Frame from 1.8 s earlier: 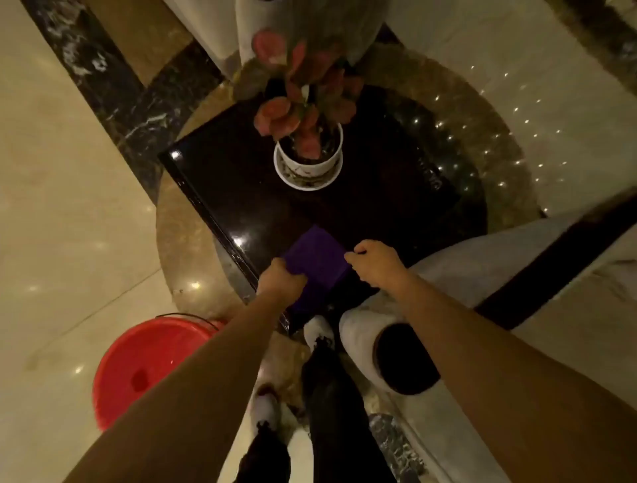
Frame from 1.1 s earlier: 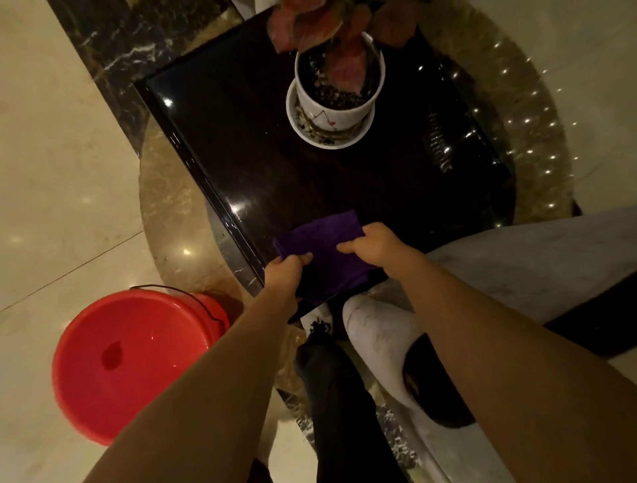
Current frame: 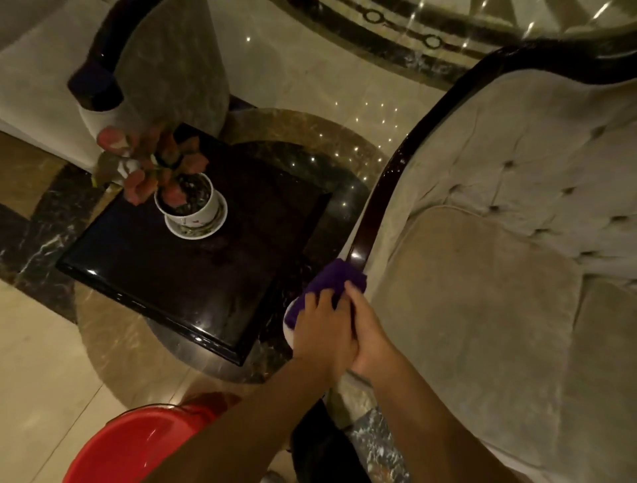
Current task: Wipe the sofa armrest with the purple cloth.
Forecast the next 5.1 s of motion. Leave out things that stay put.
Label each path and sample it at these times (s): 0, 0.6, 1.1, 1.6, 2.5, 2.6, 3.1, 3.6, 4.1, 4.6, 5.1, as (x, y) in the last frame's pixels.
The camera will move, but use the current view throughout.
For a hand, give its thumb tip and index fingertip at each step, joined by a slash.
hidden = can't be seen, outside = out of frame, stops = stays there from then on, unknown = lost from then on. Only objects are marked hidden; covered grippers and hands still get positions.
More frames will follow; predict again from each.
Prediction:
purple cloth: (328, 283) (332, 290) (348, 257) (348, 266) (338, 248) (347, 231) (345, 258) (378, 176) (392, 149) (398, 148) (374, 175)
left hand: (352, 323)/(345, 291) (349, 355)/(338, 309) (357, 314)/(347, 267) (337, 335)/(343, 302) (329, 282)/(325, 292) (327, 280)/(325, 294) (325, 281)/(323, 297) (361, 205)/(357, 218) (367, 182)/(368, 197) (360, 188)/(365, 200) (373, 187)/(366, 190)
right hand: (342, 286)/(326, 296) (337, 297)/(360, 281) (350, 262)/(371, 249) (333, 258)/(378, 264) (334, 262)/(328, 236) (351, 236)/(347, 216) (346, 264)/(331, 242) (371, 171)/(365, 154) (391, 139)/(393, 135) (389, 132)/(399, 139) (368, 169)/(365, 164)

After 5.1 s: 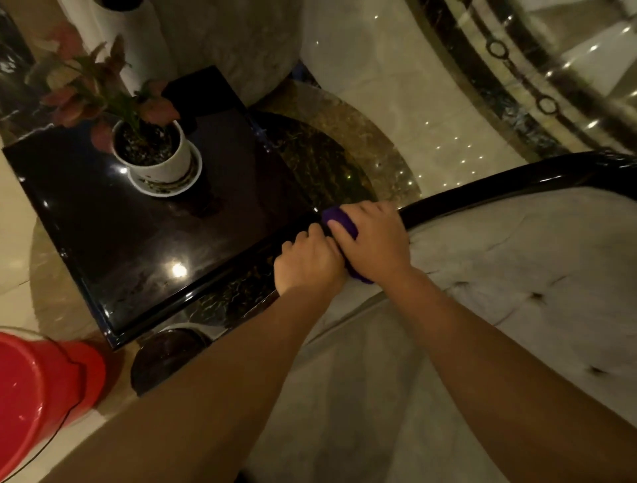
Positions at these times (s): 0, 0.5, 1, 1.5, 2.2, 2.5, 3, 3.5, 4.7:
purple cloth: (342, 231) (425, 195) outside outside outside outside outside outside outside
left hand: (330, 246)/(324, 244) (395, 221)/(399, 204) (529, 208)/(509, 177) outside outside outside outside outside outside
right hand: (334, 221)/(343, 212) (424, 182)/(423, 174) outside outside outside outside outside outside outside

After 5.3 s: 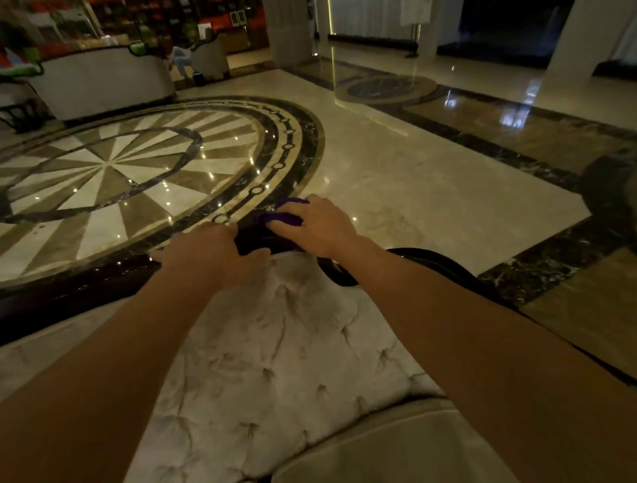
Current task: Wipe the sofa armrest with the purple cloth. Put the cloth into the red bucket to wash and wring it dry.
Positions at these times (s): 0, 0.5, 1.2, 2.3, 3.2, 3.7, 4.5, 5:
purple cloth: (283, 216) (343, 256) (541, 325) outside outside outside hidden hidden
left hand: (271, 250)/(236, 234) (338, 242)/(299, 207) (499, 299)/(479, 276) outside outside outside unknown
right hand: (267, 222)/(277, 213) (344, 265)/(337, 252) (546, 324)/(542, 313) outside outside outside unknown

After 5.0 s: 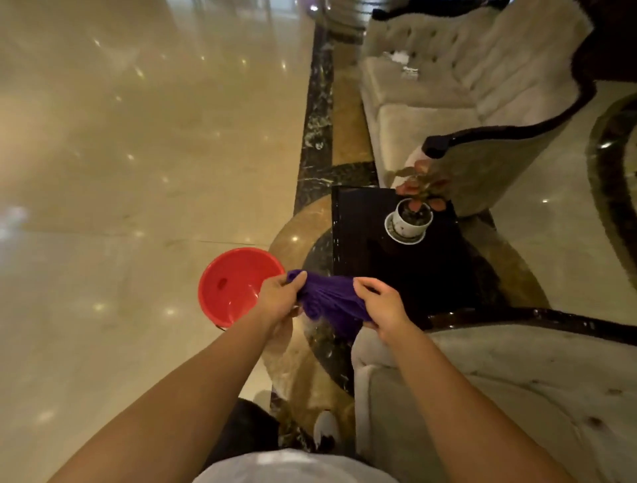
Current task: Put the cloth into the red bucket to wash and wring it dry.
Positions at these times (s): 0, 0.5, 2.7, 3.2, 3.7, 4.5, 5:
purple cloth: (331, 301) (222, 259) (248, 289) (223, 266) (246, 280) (221, 267) (242, 280)
left hand: (305, 278)/(309, 286) (211, 235)/(210, 247) (245, 280)/(252, 283) unknown
right hand: (354, 284)/(350, 281) (239, 252)/(240, 248) (246, 281)/(242, 280) (220, 267)/(219, 267) (259, 274)/(258, 273) (218, 268)/(225, 273) (247, 268)/(242, 284)

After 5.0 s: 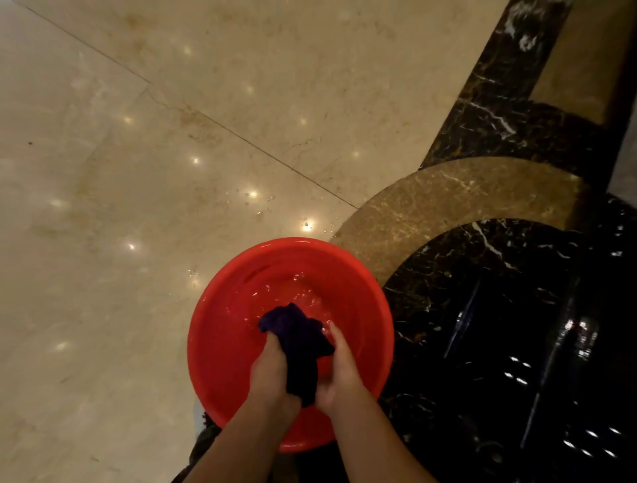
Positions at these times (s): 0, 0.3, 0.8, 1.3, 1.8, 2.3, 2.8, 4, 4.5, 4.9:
purple cloth: (298, 345) (298, 351) (307, 354) (291, 351) (295, 366) (296, 393) (318, 350) (322, 345) (314, 341) (313, 344)
left hand: (280, 327)/(295, 327) (317, 346)/(305, 345) (277, 353)/(276, 363) (269, 354)/(273, 350) (309, 386)/(300, 399) (315, 346)/(309, 356) (338, 312)/(348, 343) (304, 376)/(302, 379) (296, 367)/(293, 362) (320, 371)/(304, 363)
right hand: (320, 318)/(292, 341) (318, 332)/(280, 356) (301, 324)/(293, 336) (302, 382)/(294, 375) (282, 358)/(280, 364) outside/(263, 459) (329, 314)/(332, 302) (326, 299)/(320, 304) (317, 304)/(310, 309) (328, 326)/(316, 316)

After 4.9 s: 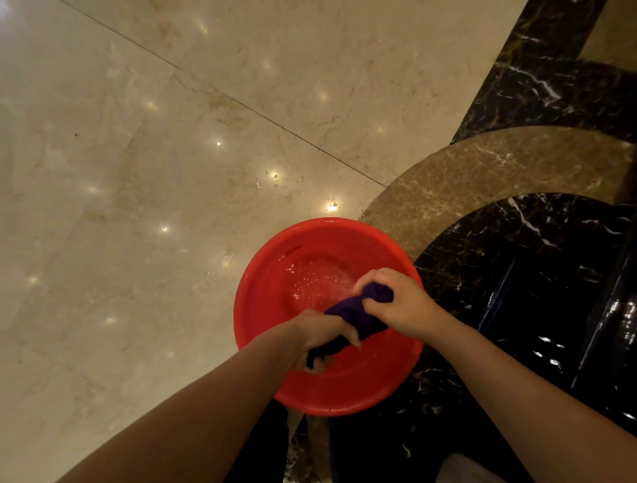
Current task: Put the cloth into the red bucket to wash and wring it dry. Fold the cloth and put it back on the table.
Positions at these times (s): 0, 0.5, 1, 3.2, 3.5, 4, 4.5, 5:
purple cloth: (350, 319) (347, 355) (352, 363) hidden hidden hidden hidden hidden
left hand: (358, 344)/(341, 336) (333, 384)/(335, 371) (331, 358)/(341, 341) unknown
right hand: (365, 303)/(353, 293) (357, 360)/(365, 357) (351, 392)/(352, 388) unknown

